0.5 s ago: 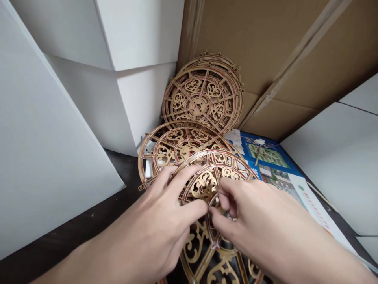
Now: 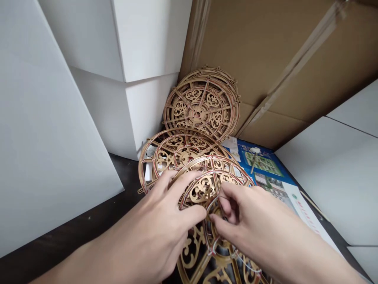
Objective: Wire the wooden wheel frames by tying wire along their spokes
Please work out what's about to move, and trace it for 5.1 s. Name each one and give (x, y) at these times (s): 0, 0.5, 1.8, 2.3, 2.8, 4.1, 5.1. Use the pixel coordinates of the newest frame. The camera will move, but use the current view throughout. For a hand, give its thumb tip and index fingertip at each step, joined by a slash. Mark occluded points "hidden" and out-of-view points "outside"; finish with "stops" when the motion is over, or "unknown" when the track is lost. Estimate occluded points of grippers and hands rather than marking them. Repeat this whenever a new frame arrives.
left hand: (182, 216)/(199, 224) (182, 214)/(198, 223) (182, 216)/(198, 222) (184, 216)/(198, 225) (185, 216)/(202, 223) (181, 218)/(206, 223) (182, 217)/(207, 222)
right hand: (227, 211)/(230, 214) (223, 212)/(227, 220) (223, 213)/(225, 221) (230, 223)/(220, 226) (226, 237)/(212, 220) (235, 254)/(229, 231) (239, 244)/(223, 229)

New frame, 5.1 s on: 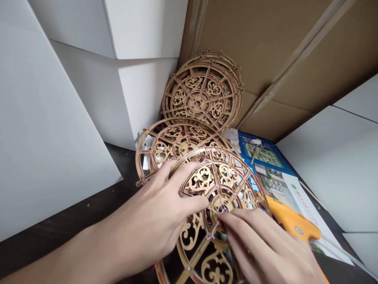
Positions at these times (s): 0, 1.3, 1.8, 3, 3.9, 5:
left hand: (181, 205)/(205, 209) (181, 201)/(205, 206) (180, 201)/(201, 208) (183, 200)/(196, 206) (185, 202)/(198, 208) (186, 205)/(195, 210)
right hand: (237, 230)/(222, 216) (242, 233)/(222, 219) (232, 220)/(215, 209) (217, 200)/(220, 203) (221, 200)/(220, 198) (220, 204)/(219, 203)

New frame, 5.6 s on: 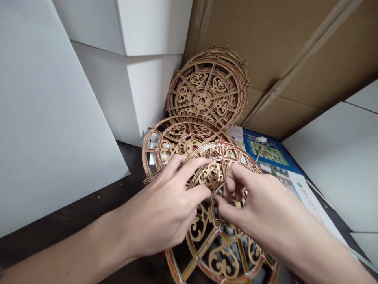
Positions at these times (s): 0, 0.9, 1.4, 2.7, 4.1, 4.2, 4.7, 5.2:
round wooden wheel frame with red and white wire: (226, 205) (226, 204) (227, 205) (233, 206) (256, 217) stops
left hand: (193, 196)/(204, 202) (193, 198)/(203, 203) (193, 197)/(203, 202) (191, 191)/(216, 182) (232, 195)/(228, 195) (230, 195)/(228, 196) (231, 198)/(231, 195) (231, 200)/(234, 199)
right hand: (226, 195)/(232, 193) (225, 196)/(238, 210) (228, 198)/(235, 205) (236, 189)/(247, 192) (305, 173)/(282, 176) (305, 173)/(283, 177) (309, 173)/(277, 170) (312, 173)/(278, 170)

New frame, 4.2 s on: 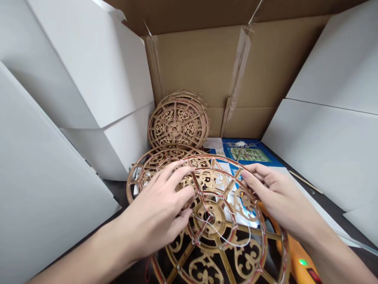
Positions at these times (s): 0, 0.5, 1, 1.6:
right hand: (239, 172)/(236, 178) (239, 171)/(230, 173) stops

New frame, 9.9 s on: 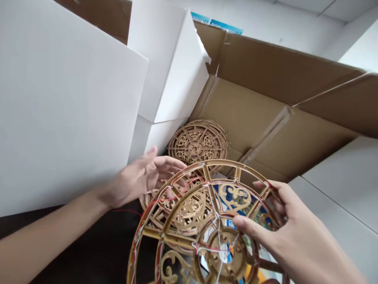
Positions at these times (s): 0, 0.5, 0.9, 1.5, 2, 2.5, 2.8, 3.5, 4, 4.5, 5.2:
round wooden wheel frame with red and white wire: (223, 251) (257, 255) (244, 255) (243, 254) (224, 253) (225, 253) (225, 252) (238, 244) (234, 228) (218, 214) (213, 212)
left hand: (166, 147)/(188, 170) (229, 199)/(231, 164) (225, 198)/(220, 169) (227, 197)/(243, 176) (223, 181)/(229, 180) (225, 202)/(224, 186) (224, 211)/(230, 188) (238, 178)/(233, 174) (210, 193)/(207, 183) (190, 189)/(189, 177) (191, 188)/(192, 179)

